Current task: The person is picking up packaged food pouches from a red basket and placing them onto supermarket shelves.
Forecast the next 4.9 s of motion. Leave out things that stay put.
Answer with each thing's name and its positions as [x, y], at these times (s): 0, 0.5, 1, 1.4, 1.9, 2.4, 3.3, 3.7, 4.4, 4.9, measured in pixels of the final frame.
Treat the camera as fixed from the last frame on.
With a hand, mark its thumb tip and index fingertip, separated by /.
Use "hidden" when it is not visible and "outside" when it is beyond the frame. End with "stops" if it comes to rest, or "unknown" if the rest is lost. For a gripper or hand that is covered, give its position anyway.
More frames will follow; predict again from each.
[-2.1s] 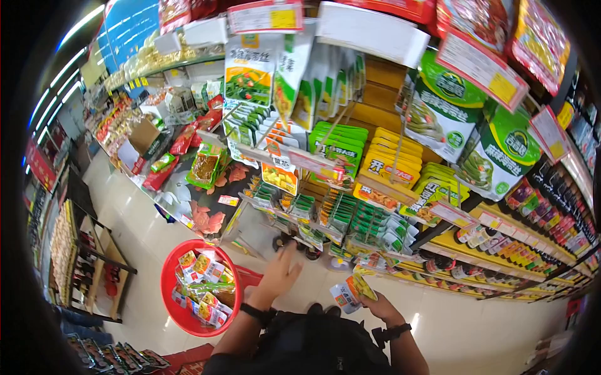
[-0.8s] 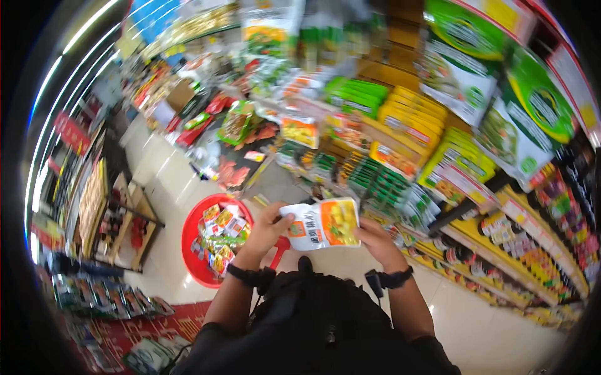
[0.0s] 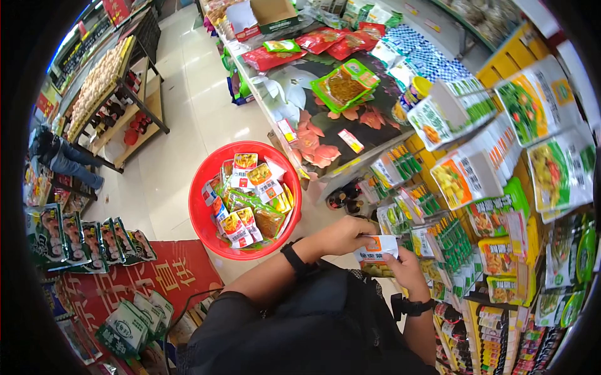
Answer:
white and orange pickled vegetable pouch: [377, 255] [361, 235] [356, 224] [363, 226] [449, 216] [468, 174] [467, 180] stops
left hand: [370, 244]/[374, 237] [350, 214]/[352, 213] [345, 204]/[348, 201] [346, 201]/[349, 198] [330, 207]/[330, 205] [353, 218]/[352, 216] [364, 220]/[363, 219] [354, 221]/[353, 220] [276, 212]/[275, 214] [261, 193]/[259, 193]
right hand: [384, 256]/[381, 248] [368, 234]/[368, 230] [355, 216]/[356, 215] [372, 218]/[375, 214] [470, 206]/[472, 200] [485, 193]/[488, 179] [482, 184]/[489, 175] [487, 175]/[493, 170] [475, 187]/[481, 183] [444, 214]/[450, 207]

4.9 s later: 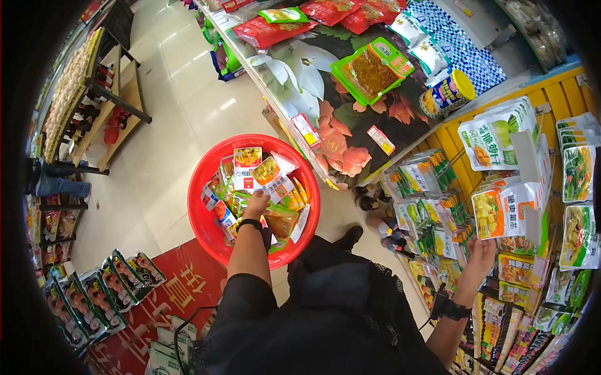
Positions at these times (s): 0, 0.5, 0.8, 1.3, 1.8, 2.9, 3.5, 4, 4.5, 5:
white and orange pickled vegetable pouch: [272, 178] [277, 174] [280, 186] [286, 206] [344, 209] [492, 239] [504, 224] [509, 227] [511, 225] [506, 221]
left hand: [269, 196]/[265, 193] [282, 184]/[282, 184] [278, 184]/[280, 187] [277, 209]/[280, 207] [315, 215]/[326, 208] [480, 238]/[480, 230] [494, 222]/[493, 215] [499, 223]/[496, 215] [505, 215]/[499, 214] [485, 209]/[475, 211]
right hand: [480, 241]/[485, 232] [469, 242]/[473, 233] [462, 236]/[464, 227] [434, 243]/[434, 234] [397, 246]/[404, 223] [511, 237]/[510, 234] [518, 231]/[528, 223] [530, 223]/[533, 218] [532, 216]/[537, 213] [526, 231]/[542, 222]

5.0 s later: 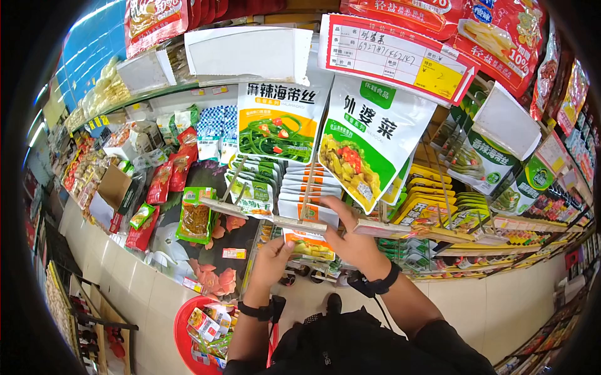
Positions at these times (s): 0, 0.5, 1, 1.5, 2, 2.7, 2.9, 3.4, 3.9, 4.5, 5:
white and red pickled vegetable pouch: [204, 325] [204, 325] [204, 325] [204, 325] [204, 325] [202, 323] [201, 323] [212, 342] [226, 360] [247, 364] [248, 361]
left hand: [291, 242]/[295, 247] [258, 293]/[262, 296] [245, 329]/[248, 329] [228, 330]/[223, 327] [229, 328]/[225, 325] [214, 329]/[210, 327] [212, 331]/[210, 328] [217, 351]/[214, 349] [227, 365]/[224, 361] outside [241, 367]/[243, 365]
right hand: [325, 221]/[326, 197] [347, 269]/[348, 251] [336, 285]/[334, 271] [324, 299]/[319, 286] [300, 302]/[295, 290] [291, 305]/[284, 296] [290, 307]/[285, 298] [291, 322]/[286, 313] [300, 333]/[294, 324] [356, 353]/[351, 347] [350, 358]/[347, 350]

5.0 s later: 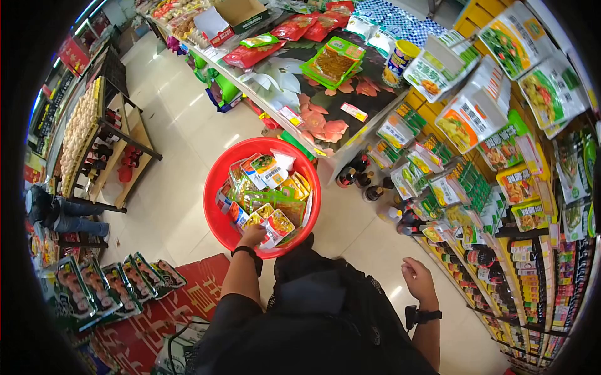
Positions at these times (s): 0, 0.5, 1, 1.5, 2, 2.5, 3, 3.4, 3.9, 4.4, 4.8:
white and yellow seaweed pouch: [269, 171] [269, 171] [268, 169] [258, 172] [279, 197] [393, 262] [422, 277] [417, 284] [435, 274] [430, 271] [410, 279]
left hand: [264, 231]/[265, 230] [272, 192]/[273, 191] [276, 184]/[275, 182] [247, 178]/[246, 177] [272, 198]/[275, 195] [402, 255]/[409, 254] [426, 273]/[427, 266] [424, 284]/[425, 278] [434, 255]/[437, 250] [412, 244]/[413, 240] [390, 239]/[391, 233]
right hand: [404, 269]/[406, 260] [389, 315]/[390, 313] [383, 299]/[386, 296] [377, 298]/[379, 295] [380, 275]/[382, 269] [394, 271]/[393, 257] [429, 282]/[427, 275] [422, 288]/[419, 280] [442, 283]/[436, 277] [434, 274]/[429, 270] [413, 281]/[410, 279]

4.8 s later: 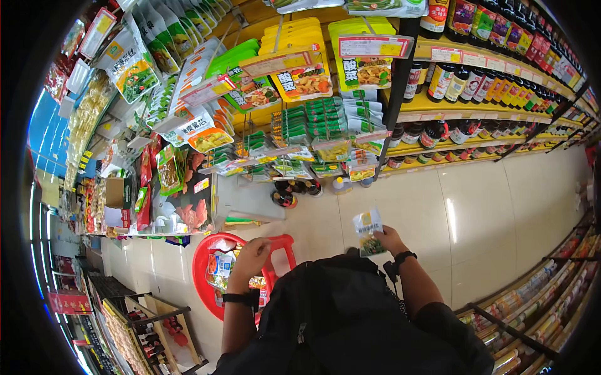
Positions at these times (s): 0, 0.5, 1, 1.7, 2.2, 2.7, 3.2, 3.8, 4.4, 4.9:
white and yellow seaweed pouch: [370, 232] [372, 239] [357, 212] [361, 190] [358, 183] [360, 184] [361, 178] hidden hidden hidden
left hand: [268, 248]/[268, 242] [226, 215]/[212, 199] [216, 203]/[213, 181] [216, 203]/[213, 181] [216, 204]/[213, 181] [216, 203]/[213, 181] [217, 203]/[213, 180] [217, 204]/[209, 183] [214, 203]/[204, 185] [239, 247]/[230, 234]
right hand: [374, 232]/[373, 230] [375, 239]/[376, 236] [362, 206]/[363, 209] [367, 181]/[367, 179] [365, 172]/[366, 169] [366, 170]/[367, 169] [369, 166]/[371, 164] [372, 193]/[380, 190] [324, 236]/[326, 235] [325, 247]/[327, 245]

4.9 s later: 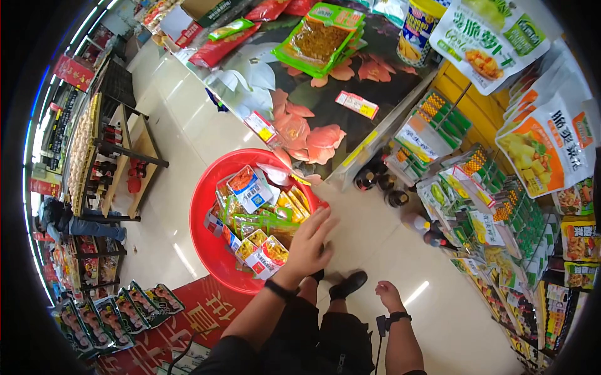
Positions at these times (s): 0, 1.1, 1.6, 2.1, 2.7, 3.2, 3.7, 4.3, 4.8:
white and red pickled vegetable pouch: [268, 257] [271, 258] [271, 250] [289, 242] [337, 233] [316, 251] [291, 249] [284, 249] [285, 249]
pair of white and red pouches: [251, 247] [254, 243] [252, 238] [260, 224] [262, 218] [259, 252] [234, 244] [229, 229] [229, 229]
left hand: [328, 243]/[337, 221] [259, 254]/[255, 245] [256, 251]/[255, 239] [266, 238]/[271, 232] [251, 229]/[254, 222] [249, 258]/[247, 253] [227, 250]/[230, 245] [222, 218]/[225, 206] [278, 212]/[282, 191]
right hand: [377, 287]/[378, 284] [323, 241]/[323, 238] [320, 247]/[321, 243] [295, 245]/[299, 235] [344, 237]/[345, 229] [323, 251]/[324, 245] [295, 251]/[300, 252] [288, 249]/[300, 254] [289, 251]/[300, 254]

